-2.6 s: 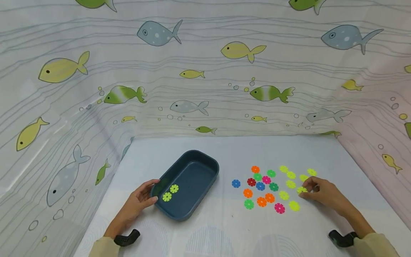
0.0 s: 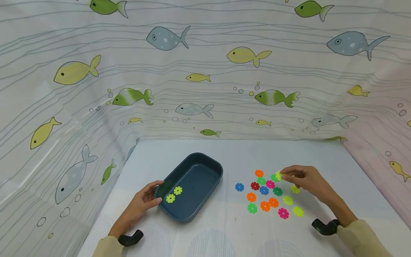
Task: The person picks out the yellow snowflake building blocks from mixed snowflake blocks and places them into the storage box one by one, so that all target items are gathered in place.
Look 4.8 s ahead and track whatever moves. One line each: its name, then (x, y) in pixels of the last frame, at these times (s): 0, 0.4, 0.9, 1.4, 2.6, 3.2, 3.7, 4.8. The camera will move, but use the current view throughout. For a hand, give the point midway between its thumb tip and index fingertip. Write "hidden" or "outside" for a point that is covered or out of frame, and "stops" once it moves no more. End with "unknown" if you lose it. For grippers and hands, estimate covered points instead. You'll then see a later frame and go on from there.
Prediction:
yellow snowflake block: (278, 176) (273, 172) (264, 170) (256, 168) (227, 163) (212, 167) (199, 171) (188, 174)
right hand: (280, 176) (273, 173) (264, 170) (255, 167) (225, 164) (209, 167) (196, 171) (182, 173)

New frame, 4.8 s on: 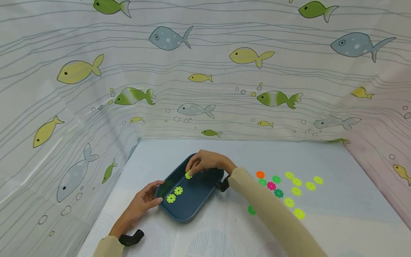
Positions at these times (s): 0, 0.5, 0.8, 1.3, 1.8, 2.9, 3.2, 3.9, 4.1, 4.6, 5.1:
yellow snowflake block: (189, 174) (186, 176) (184, 175) (184, 178) (185, 181) stops
right hand: (184, 174) (181, 175) (179, 174) (179, 178) (180, 181) (182, 171) (192, 168) (221, 166) (230, 168) (255, 172) (281, 174)

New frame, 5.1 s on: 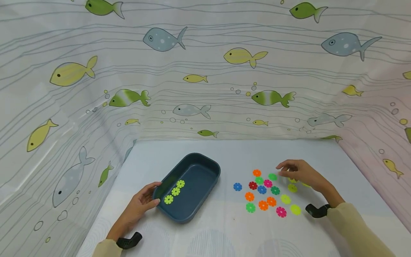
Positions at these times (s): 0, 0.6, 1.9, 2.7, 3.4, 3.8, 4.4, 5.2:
yellow snowflake block: hidden hidden (314, 176) (311, 173) (305, 167) (301, 163) (288, 157) (264, 156)
right hand: (276, 172) (303, 175) (313, 177) (310, 172) (306, 167) (302, 162) (288, 157) (264, 157)

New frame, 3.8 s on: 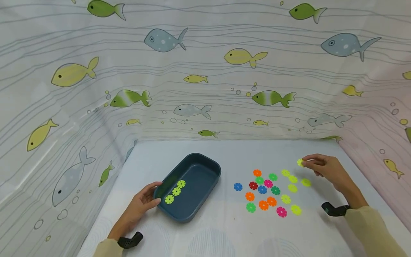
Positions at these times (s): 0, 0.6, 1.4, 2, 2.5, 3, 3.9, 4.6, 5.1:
yellow snowflake block: (301, 163) (287, 157) (264, 156) (243, 157) (226, 158) (212, 163) (193, 172) (184, 175) (178, 178)
right hand: (302, 162) (288, 157) (264, 157) (241, 156) (224, 159) (209, 162) (190, 170) (178, 174) (172, 176)

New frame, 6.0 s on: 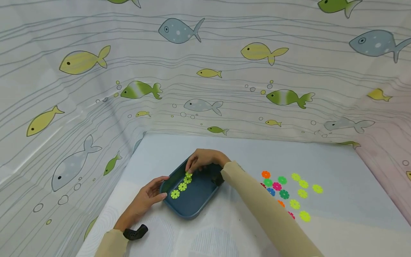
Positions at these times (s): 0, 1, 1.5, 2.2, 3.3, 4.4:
right hand: (183, 173) (186, 174) (188, 171) (188, 171) (220, 168) (279, 193)

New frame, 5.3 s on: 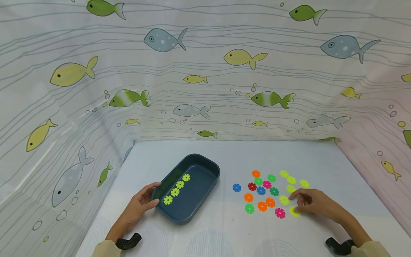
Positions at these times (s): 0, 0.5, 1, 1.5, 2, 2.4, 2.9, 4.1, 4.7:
yellow snowflake block: (295, 211) (294, 211) (294, 212) (291, 208) (285, 199) (280, 191) (269, 183) (233, 172) (215, 172)
right hand: (290, 207) (294, 213) (294, 213) (291, 207) (286, 199) (280, 191) (270, 185) (233, 171) (213, 172)

